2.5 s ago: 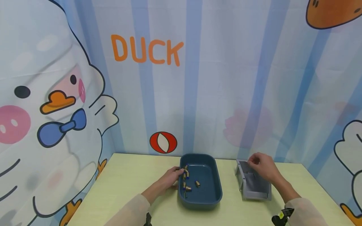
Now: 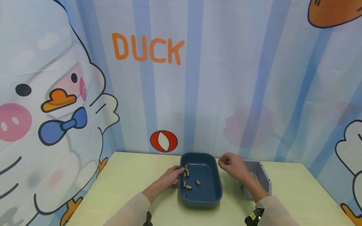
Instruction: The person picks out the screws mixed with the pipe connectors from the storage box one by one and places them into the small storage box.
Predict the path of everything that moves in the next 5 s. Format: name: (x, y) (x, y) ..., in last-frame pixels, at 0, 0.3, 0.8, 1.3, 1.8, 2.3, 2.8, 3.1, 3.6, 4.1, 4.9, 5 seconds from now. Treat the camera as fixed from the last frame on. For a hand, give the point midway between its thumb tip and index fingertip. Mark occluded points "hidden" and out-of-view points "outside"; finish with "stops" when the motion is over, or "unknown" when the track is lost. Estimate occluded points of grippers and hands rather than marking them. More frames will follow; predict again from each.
right hand: (216, 159) (214, 159) (210, 160) (205, 163) (196, 167) (190, 170) (187, 176) (186, 179) (186, 184) stops

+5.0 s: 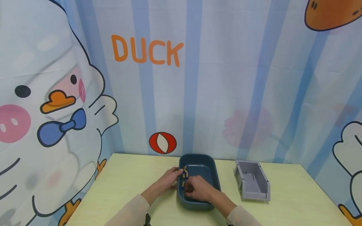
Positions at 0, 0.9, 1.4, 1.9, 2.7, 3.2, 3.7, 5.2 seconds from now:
thin metal screw: hidden (187, 193) hidden hidden (198, 177) (201, 172) (204, 171) (227, 167)
right hand: (185, 186) (187, 186) (188, 184) (191, 180) (198, 173) (201, 168) (205, 168) (226, 164)

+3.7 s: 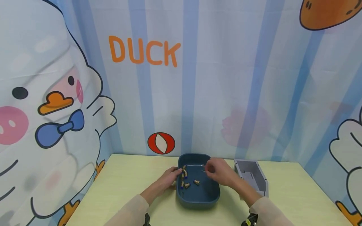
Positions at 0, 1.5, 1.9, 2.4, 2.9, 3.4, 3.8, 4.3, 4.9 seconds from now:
thin metal screw: (203, 171) (225, 166) (230, 164) (236, 162) (240, 163) (244, 165) (244, 167) (244, 169) hidden
right hand: (204, 167) (224, 163) (228, 161) (233, 160) (237, 161) (240, 162) (241, 164) stops

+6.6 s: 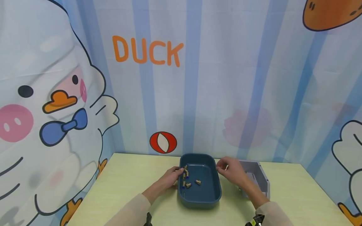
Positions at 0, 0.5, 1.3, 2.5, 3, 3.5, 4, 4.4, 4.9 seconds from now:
right hand: (214, 163) (208, 164) (202, 165) (193, 169) (188, 172) (186, 176) (184, 182) (184, 184) (183, 186)

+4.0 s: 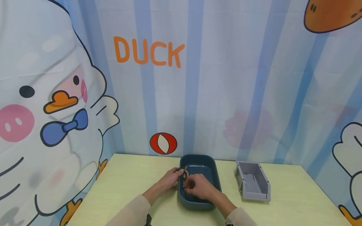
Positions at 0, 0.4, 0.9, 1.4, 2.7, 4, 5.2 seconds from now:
thin metal screw: hidden hidden hidden hidden (187, 195) (199, 182) (209, 169)
right hand: (185, 183) (184, 185) (184, 187) (184, 188) (187, 188) (200, 177) (210, 166)

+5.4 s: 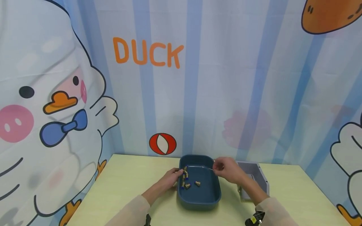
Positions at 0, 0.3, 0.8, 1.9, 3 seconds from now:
thin metal screw: (210, 168) (215, 168) (225, 166) (238, 166) (245, 170)
right hand: (211, 166) (215, 166) (223, 164) (234, 164) (241, 167)

